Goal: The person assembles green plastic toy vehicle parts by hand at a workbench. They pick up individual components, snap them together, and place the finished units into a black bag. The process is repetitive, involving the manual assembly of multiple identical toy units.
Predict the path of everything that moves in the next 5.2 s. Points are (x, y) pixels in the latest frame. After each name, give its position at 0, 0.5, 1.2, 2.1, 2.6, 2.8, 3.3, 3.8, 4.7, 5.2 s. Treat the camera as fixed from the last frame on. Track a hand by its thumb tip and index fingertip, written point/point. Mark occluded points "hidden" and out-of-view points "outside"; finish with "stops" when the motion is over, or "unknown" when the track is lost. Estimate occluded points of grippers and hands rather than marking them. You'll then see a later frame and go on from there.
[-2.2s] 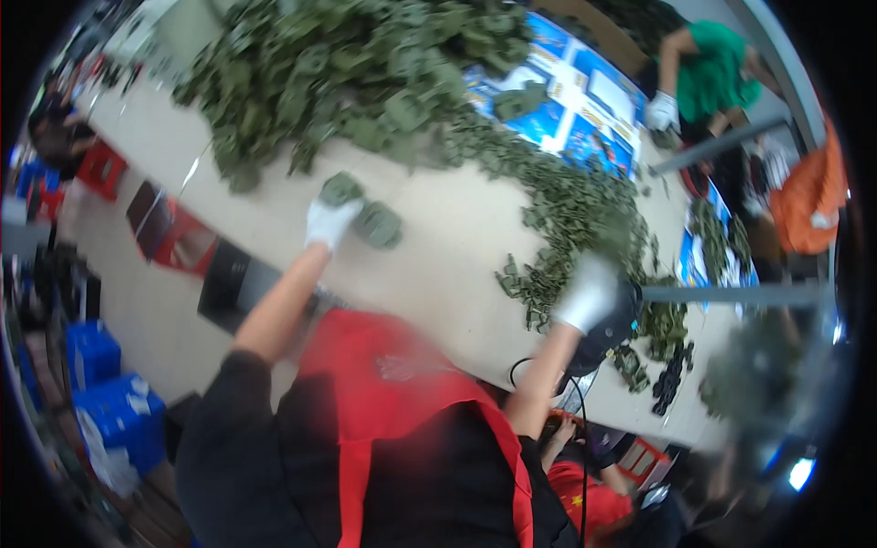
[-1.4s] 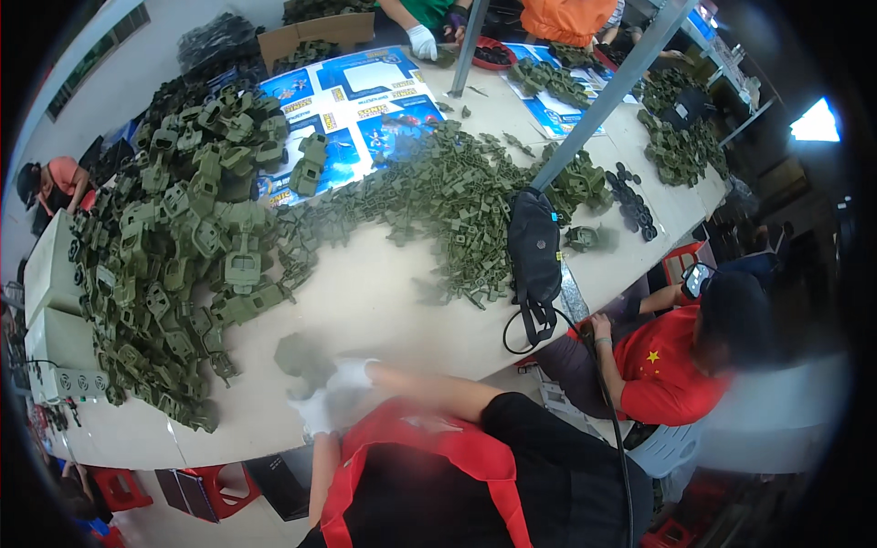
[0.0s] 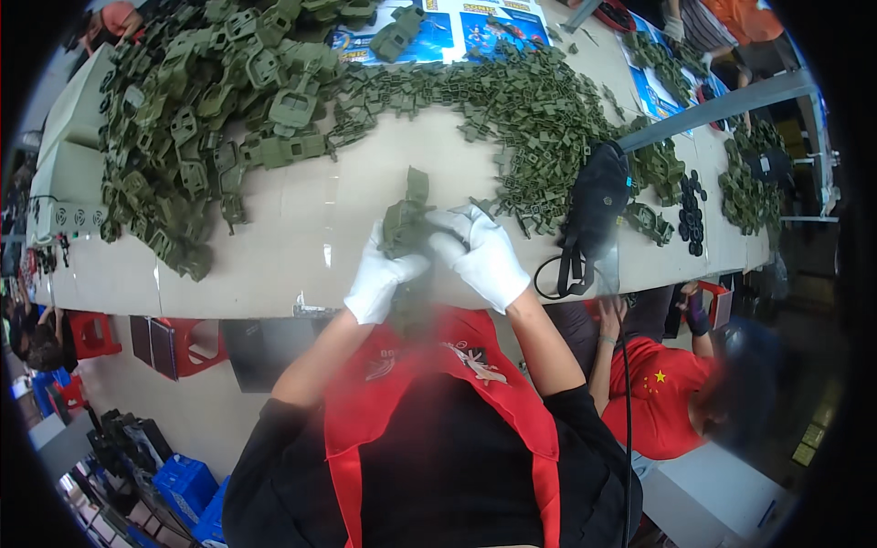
green toy vehicle body half with inner fittings: (408, 260) (410, 251) (411, 254) (397, 256) (367, 255) (388, 258) (389, 265) (385, 266) (378, 269) (357, 257)
green toy vehicle cover half: (417, 189) (417, 189) (417, 189) (417, 189) (417, 189) (417, 189) (417, 189) (417, 189) (417, 189) (415, 215)
small green plastic part: (441, 227) (445, 223) (436, 226) (371, 231) (331, 242) (350, 240) (357, 259) (356, 270) (339, 284) (313, 243)
small green plastic part: hidden hidden hidden (525, 218) (487, 261) (481, 251) (419, 286) (417, 286) (413, 287) (397, 276)
left hand: (423, 258)/(411, 216) (432, 265)/(413, 223) (436, 269)/(417, 230) (407, 259)/(412, 238) (376, 253)/(379, 244) (393, 261)/(394, 243) (406, 273)/(407, 253) (406, 278)/(405, 262) (396, 290)/(400, 257) (360, 249)/(363, 229)
right hand: (437, 240)/(434, 215) (442, 233)/(452, 220) (443, 230)/(451, 230) (523, 221)/(528, 217) (486, 258)/(494, 258) (470, 255)/(484, 251) (423, 295)/(436, 283) (427, 299)/(436, 294) (414, 302)/(422, 299) (421, 215)/(434, 208)

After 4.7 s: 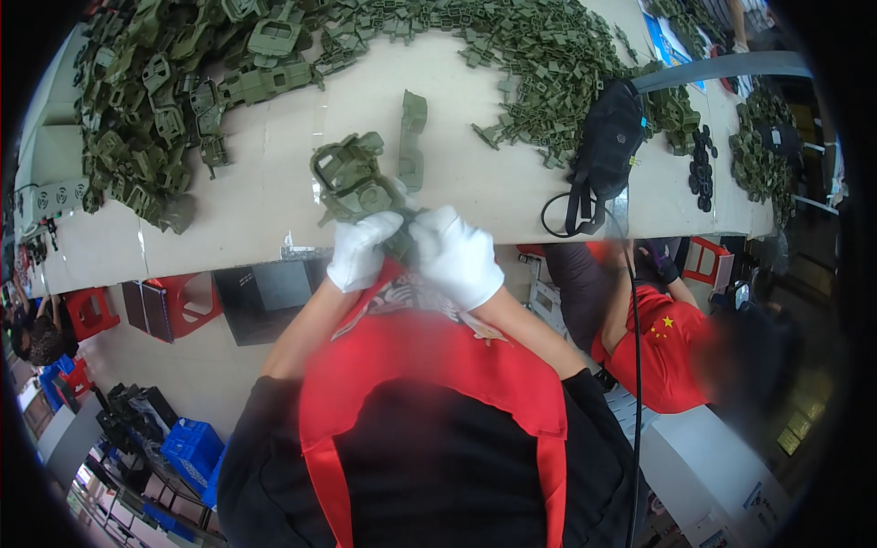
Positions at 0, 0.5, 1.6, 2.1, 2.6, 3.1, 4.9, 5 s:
green toy vehicle body half with inner fittings: (370, 200) (346, 187) (349, 174) (324, 154) (418, 216) (437, 238) (420, 247) (427, 248)
green toy vehicle cover half: (411, 141) (412, 143) (357, 160) (328, 146) (421, 216) (428, 238) (409, 246) (414, 246)
small green plastic part: (326, 218) (297, 174) (306, 174) (267, 171) hidden hidden hidden hidden
small green plastic part: (410, 219) (391, 207) hidden hidden hidden hidden hidden hidden
left hand: (391, 223)/(396, 187) (349, 177)/(353, 156) (317, 182)/(363, 128) (339, 145)/(353, 113) (414, 246)/(396, 183) (442, 286)/(425, 222) (427, 270)/(409, 217) (422, 261)/(409, 211)
right hand: (411, 236)/(420, 233) (419, 144)/(433, 138) (379, 160)/(404, 155) (404, 172)/(405, 132) (438, 253)/(428, 183) (455, 271)/(446, 215) (428, 252)/(421, 223) (430, 246)/(421, 214)

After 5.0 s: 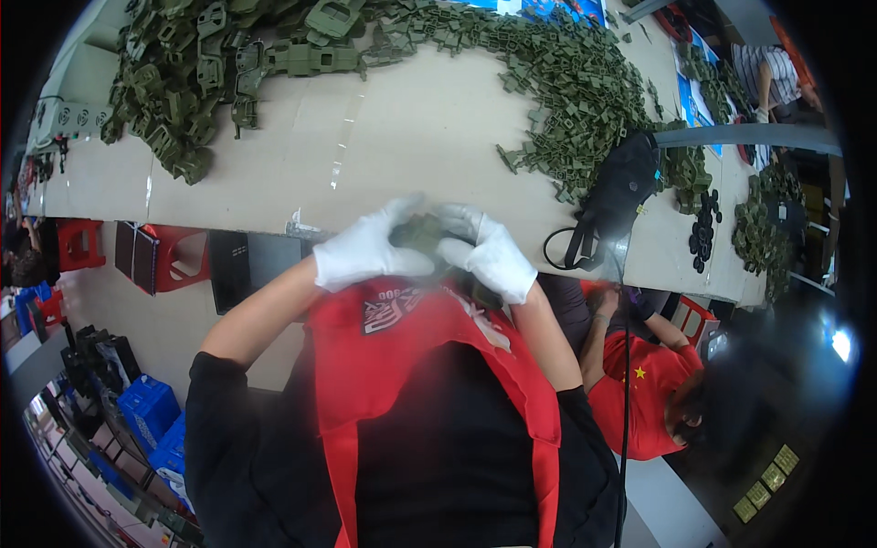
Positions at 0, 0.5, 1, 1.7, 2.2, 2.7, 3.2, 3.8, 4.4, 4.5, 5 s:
green toy vehicle body half with inner fittings: (436, 249) (441, 248) (447, 247) (456, 251) (445, 255) (457, 216) (466, 202) (509, 166) (465, 207) (462, 205) (492, 171)
green toy vehicle cover half: (429, 240) (435, 241) (445, 243) (459, 254) (447, 258) (453, 208) (464, 196) (504, 160) (465, 200) (461, 198) (486, 163)
left hand: (430, 259)/(425, 211) (430, 250)/(430, 207) (438, 218)/(428, 203) (443, 259)/(435, 212) (440, 255)/(433, 214) (459, 233)/(435, 160) (468, 186)/(442, 136) (479, 226)/(456, 152) (486, 235)/(480, 186) (484, 226)/(481, 183) (463, 236)/(437, 148)
right hand: (440, 248)/(435, 216) (434, 250)/(433, 219) (417, 253)/(438, 233) (434, 231)/(427, 197) (416, 231)/(417, 202) (439, 237)/(445, 192) (458, 193)/(458, 163) (529, 162)/(554, 128) (482, 197)/(498, 146) (476, 189)/(490, 147) (553, 144)/(538, 124)

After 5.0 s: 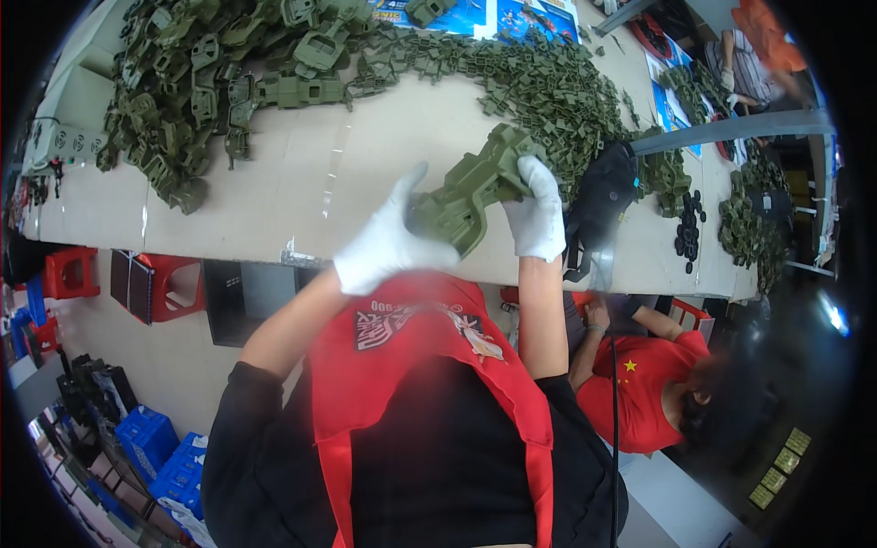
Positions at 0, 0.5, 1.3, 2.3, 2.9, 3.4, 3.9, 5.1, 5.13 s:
green toy vehicle body half with inner fittings: (473, 192) (477, 197) (455, 236) (405, 188) (403, 238) (404, 261) (406, 270) (388, 259) (388, 259)
green toy vehicle cover half: (467, 185) (473, 189) (454, 227) (409, 183) (406, 233) (404, 257) (405, 266) (389, 253) (389, 254)
left hand: (449, 255)/(420, 173) (457, 250)/(440, 202) (451, 280)/(443, 187) (348, 183)/(392, 158) (379, 264)/(397, 196) (380, 246)/(378, 213) (392, 266)/(388, 231) (382, 272)/(385, 237) (382, 273)/(385, 237)
right hand: (529, 162)/(514, 143) (511, 193)/(506, 152) (465, 311)/(467, 176) (411, 242)/(427, 182) (426, 268)/(418, 201) (394, 245)/(392, 220) (391, 258)/(393, 241) (382, 285)/(387, 242) (381, 286)/(387, 241)

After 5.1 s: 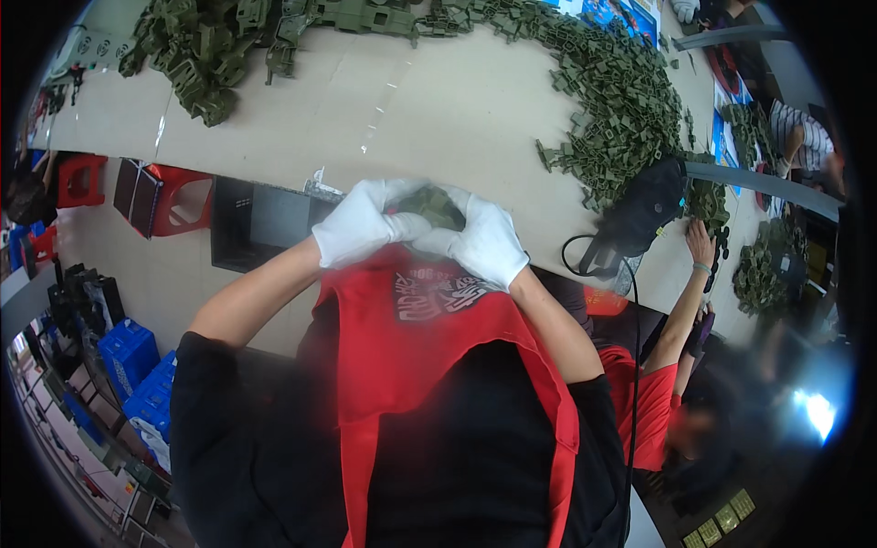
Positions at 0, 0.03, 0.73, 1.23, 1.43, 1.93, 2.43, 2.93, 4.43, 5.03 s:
green toy vehicle body half with inner fittings: (432, 212) (432, 213) (435, 216) (434, 212) (433, 211) (445, 228) (477, 211) (475, 202) (472, 203) (475, 230)
green toy vehicle cover half: (434, 207) (434, 207) (436, 210) (437, 206) (436, 206) (445, 224) (479, 206) (476, 195) (474, 198) (479, 225)
left hand: (425, 226)/(433, 188) (425, 227)/(433, 188) (431, 227)/(444, 187) (435, 227)/(443, 188) (432, 220)/(443, 190) (441, 192)/(439, 184) (469, 220)/(440, 153) (495, 248)/(462, 160) (465, 201)/(445, 139) (430, 246)/(455, 141)
right hand: (420, 240)/(432, 194) (419, 240)/(433, 193) (446, 221)/(442, 183) (427, 230)/(433, 182) (423, 227)/(429, 185) (440, 215)/(433, 180) (482, 182)/(473, 153) (489, 207)/(496, 168) (474, 256)/(496, 163) (467, 257)/(468, 214)

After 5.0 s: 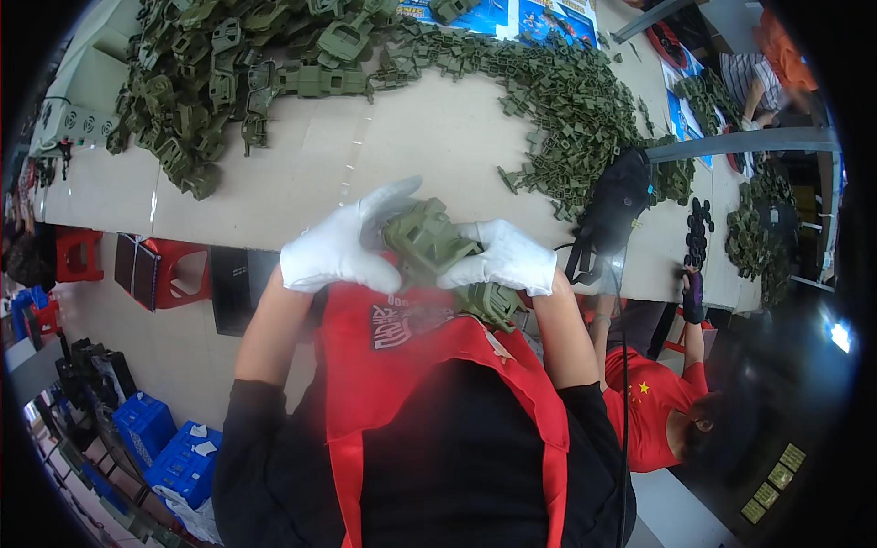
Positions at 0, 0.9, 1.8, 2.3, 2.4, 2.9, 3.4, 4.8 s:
green toy vehicle body half with inner fittings: (447, 260) (422, 273) (406, 259) (431, 250) (432, 253) (499, 229) (513, 205) (428, 74)
green toy vehicle cover half: (449, 255) (420, 268) (405, 254) (431, 245) (433, 248) (503, 224) (517, 201) (431, 70)
left hand: (404, 280)/(414, 185) (416, 297)/(416, 246) (411, 262)/(415, 243) (424, 268)/(407, 212) (425, 254)/(410, 215) (469, 218)/(463, 173) (507, 265)/(502, 234) (419, 104)/(391, 82)
right hand: (442, 285)/(439, 248) (420, 289)/(414, 257) (400, 295)/(405, 265) (425, 286)/(425, 220) (436, 305)/(442, 212) (502, 236)/(474, 193) (499, 210)/(493, 199) (437, 120)/(457, 96)

